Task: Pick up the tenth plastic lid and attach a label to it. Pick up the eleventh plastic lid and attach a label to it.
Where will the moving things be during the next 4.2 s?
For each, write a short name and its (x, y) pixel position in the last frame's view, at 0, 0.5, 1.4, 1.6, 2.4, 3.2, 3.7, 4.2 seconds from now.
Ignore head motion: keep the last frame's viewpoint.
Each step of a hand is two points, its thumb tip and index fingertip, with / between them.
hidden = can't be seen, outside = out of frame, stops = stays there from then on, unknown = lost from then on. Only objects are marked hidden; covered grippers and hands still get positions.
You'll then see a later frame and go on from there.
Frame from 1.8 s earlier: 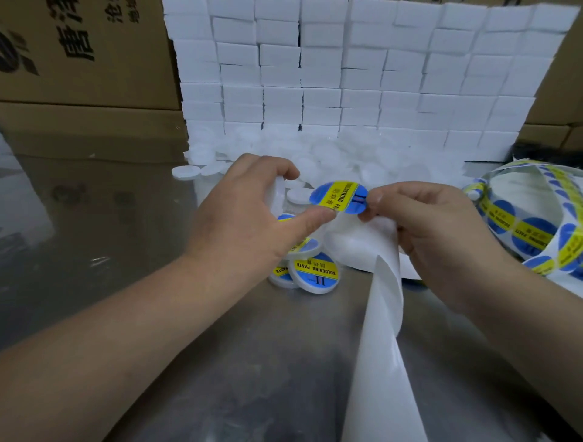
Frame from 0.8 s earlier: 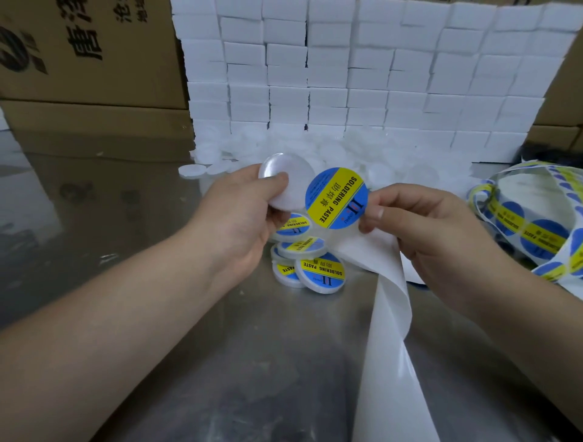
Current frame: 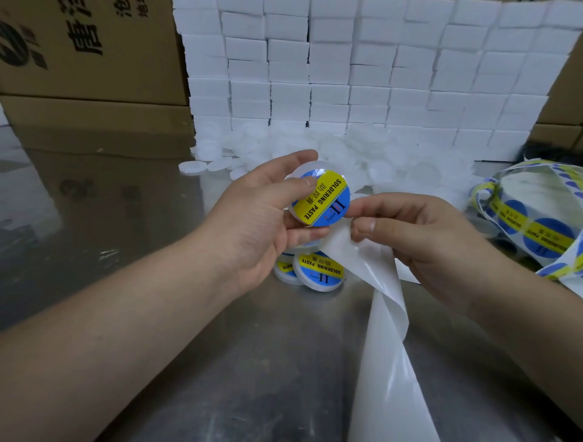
round white plastic lid: (315, 191) (318, 194) (330, 181) (324, 205) (348, 239) hidden hidden hidden
round blue and yellow label: (320, 197) (322, 197) (331, 181) (326, 205) (349, 239) hidden hidden hidden
round blue and yellow label: hidden hidden hidden hidden hidden hidden (342, 183) (400, 187)
long white label backing strip: (373, 260) (377, 257) (379, 256) (384, 250) (383, 279) (348, 230) (336, 230) (385, 235)
left hand: (319, 175)/(327, 147) (323, 181)/(328, 150) (335, 172)/(346, 129) (327, 176)/(339, 147) (350, 199)/(365, 210) (341, 168)/(355, 165) (298, 158)/(345, 169) (279, 152)/(288, 154)
right hand: (355, 230)/(335, 220) (357, 224)/(336, 218) (349, 210)/(353, 242) (382, 176)/(355, 215) (367, 195)/(353, 243) (362, 216)/(357, 180) (397, 151)/(377, 197) (397, 210)/(384, 204)

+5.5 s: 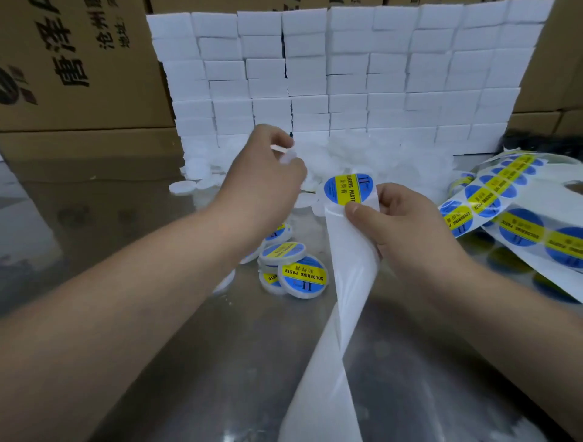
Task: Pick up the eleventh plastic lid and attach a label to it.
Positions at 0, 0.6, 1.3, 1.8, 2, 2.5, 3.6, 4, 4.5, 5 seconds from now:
round white plastic lid: (288, 157) (297, 226) (237, 196) (259, 203) (263, 203) (260, 202) (286, 215) (287, 215) (290, 217) (270, 199)
round blue and yellow label: (349, 189) (324, 211) (283, 178) (322, 195) (329, 201) (322, 206) (291, 220) (291, 220) (292, 220) (271, 200)
long white label backing strip: (353, 242) (352, 256) (350, 232) (353, 247) (357, 243) (362, 249) (347, 271) (347, 271) (345, 272) (359, 256)
left hand: (295, 159)/(302, 147) (344, 222)/(333, 207) (260, 165)/(267, 191) (299, 183)/(284, 176) (318, 198)/(289, 180) (258, 176)/(281, 160) (304, 207)/(316, 175) (316, 210)/(319, 176) (314, 208)/(319, 179) (289, 175)/(281, 161)
right hand: (342, 200)/(341, 202) (327, 218)/(313, 228) (356, 214)/(326, 190) (356, 188)/(335, 214) (338, 201)/(333, 209) (340, 205)/(340, 210) (322, 238)/(301, 225) (322, 240)/(303, 227) (318, 237)/(297, 225) (342, 196)/(351, 240)

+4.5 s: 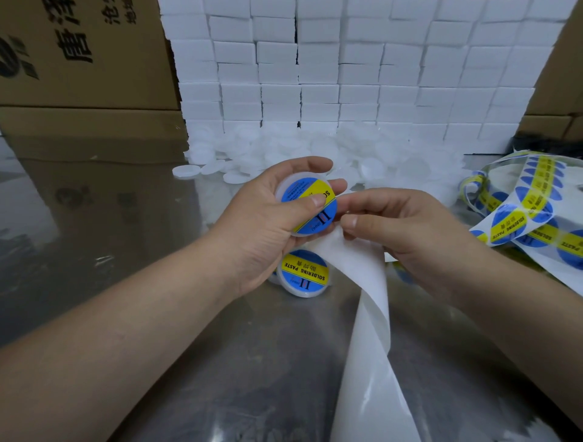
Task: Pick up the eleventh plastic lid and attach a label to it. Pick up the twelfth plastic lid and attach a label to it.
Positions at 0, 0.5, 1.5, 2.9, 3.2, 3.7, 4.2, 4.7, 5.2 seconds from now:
round white plastic lid: (305, 202) (285, 182) (350, 205) hidden hidden (302, 241) stops
round white plastic lid: hidden hidden hidden hidden hidden hidden hidden (312, 150) (328, 204)
round blue and yellow label: (308, 205) (286, 183) (352, 205) hidden hidden (302, 239) stops
round blue and yellow label: hidden hidden hidden (324, 170) (339, 166) (373, 167) (383, 176) (379, 172) (351, 189)
long white label backing strip: (361, 262) (371, 247) (383, 258) (327, 247) (331, 238) (376, 241) (382, 239) (374, 237) (369, 253)
left hand: (328, 195)/(336, 164) (305, 158)/(299, 144) (314, 184)/(327, 180) (309, 166)/(328, 164) (310, 153)/(343, 167) (297, 151)/(324, 161) (321, 198)/(328, 181) (310, 134)/(315, 137) (368, 199)/(354, 180)
right hand: (333, 224)/(313, 210) (357, 184)/(364, 231) (366, 170)/(362, 217) (338, 243)/(340, 204) (398, 142)/(369, 198) (380, 212)/(356, 196) (392, 209)/(371, 199) (388, 207)/(362, 194) (365, 212)/(358, 216)

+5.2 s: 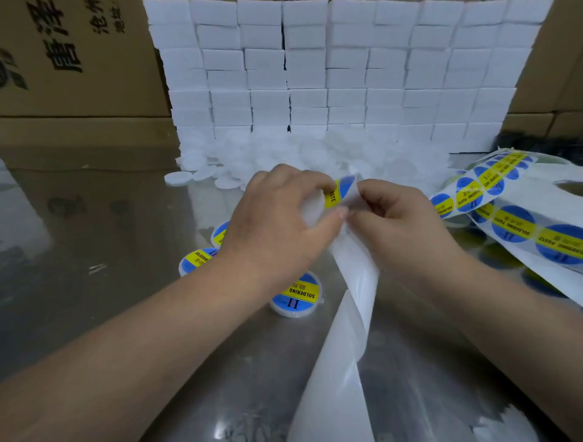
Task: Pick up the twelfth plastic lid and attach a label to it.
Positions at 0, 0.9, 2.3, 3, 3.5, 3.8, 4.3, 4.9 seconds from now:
round white plastic lid: (312, 208) (240, 174) (259, 187) (278, 201) (286, 209) (288, 207) (289, 208) (309, 205)
round blue and yellow label: (335, 192) (281, 170) (335, 189) (294, 204) (288, 211) (289, 209) (290, 209) (309, 204)
long white label backing strip: (353, 253) (345, 226) (360, 235) (342, 254) (337, 259) (338, 259) (338, 258) (355, 254)
left hand: (350, 202)/(338, 184) (265, 157)/(264, 161) (269, 189)/(269, 163) (256, 157)/(296, 163) (294, 181)/(310, 167) (307, 197)/(313, 167) (309, 198)/(314, 168) (316, 177)/(319, 176)
right hand: (349, 214)/(343, 218) (348, 203)/(356, 136) (344, 191)/(348, 207) (323, 229)/(306, 218) (320, 239)/(297, 222) (321, 236)/(296, 219) (309, 235)/(299, 222) (332, 184)/(333, 233)

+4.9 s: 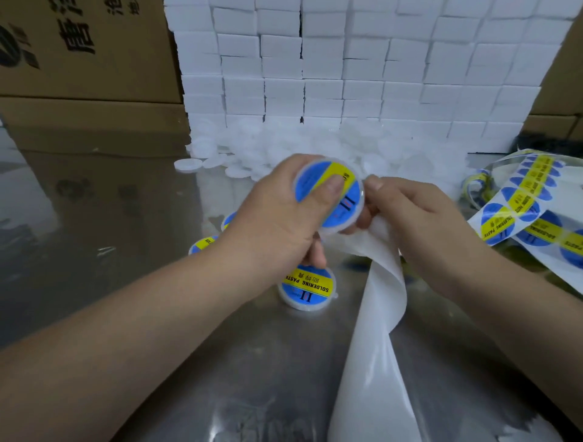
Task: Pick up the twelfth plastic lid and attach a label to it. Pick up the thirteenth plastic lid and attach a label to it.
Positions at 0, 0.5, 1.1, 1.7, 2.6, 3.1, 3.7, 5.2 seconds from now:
round white plastic lid: (328, 195) (331, 212) (336, 241) stops
round white plastic lid: hidden hidden hidden hidden hidden hidden (311, 139) (269, 168)
round blue and yellow label: (328, 194) (331, 211) (336, 239) stops
round blue and yellow label: hidden hidden hidden (328, 160) (409, 179) (394, 174) (372, 168) (320, 159)
long white label backing strip: (375, 248) (373, 257) (358, 221) (324, 234) (399, 227) (389, 225) (376, 225) (383, 218)
left hand: (338, 164)/(342, 164) (328, 173)/(317, 215) (307, 159)/(322, 167) (288, 141)/(328, 161) (306, 139)/(319, 154) (308, 192)/(303, 193) (324, 113)/(333, 115) (302, 142)/(294, 152)
right hand: (355, 173)/(352, 225) (351, 183)/(352, 230) (365, 185)/(363, 132) (373, 201)/(351, 208) (402, 187)/(391, 143) (390, 187)/(382, 139) (371, 165)/(368, 181) (398, 196)/(368, 169)

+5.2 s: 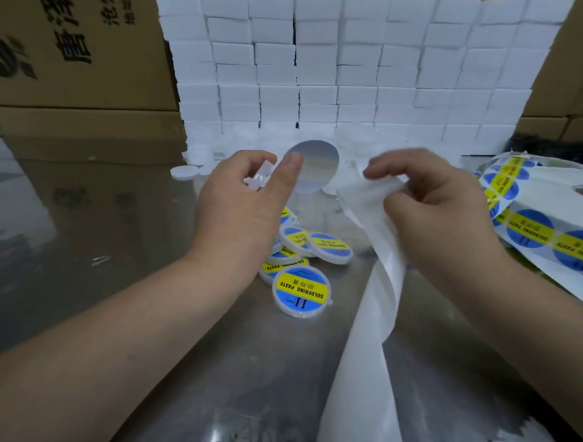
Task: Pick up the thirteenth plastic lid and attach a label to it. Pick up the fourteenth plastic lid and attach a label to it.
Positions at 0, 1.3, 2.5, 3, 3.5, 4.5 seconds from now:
round white plastic lid: (261, 176) (291, 189) (304, 202) (305, 205) (306, 206) (322, 220)
round blue and yellow label: (312, 166) (317, 210) (305, 204) (307, 205) (307, 207) (322, 218)
long white label backing strip: (375, 223) (369, 254) (365, 260) (367, 260) (368, 262) (369, 271)
left hand: (294, 150)/(287, 160) (279, 160)/(308, 146) (327, 199)/(327, 163) (327, 195)/(330, 164) (324, 197)/(331, 167) (324, 181)/(329, 208)
right hand: (390, 202)/(359, 176) (337, 213)/(339, 230) (337, 229)/(308, 218) (332, 221)/(312, 221) (336, 222)/(309, 219) (325, 215)/(337, 242)

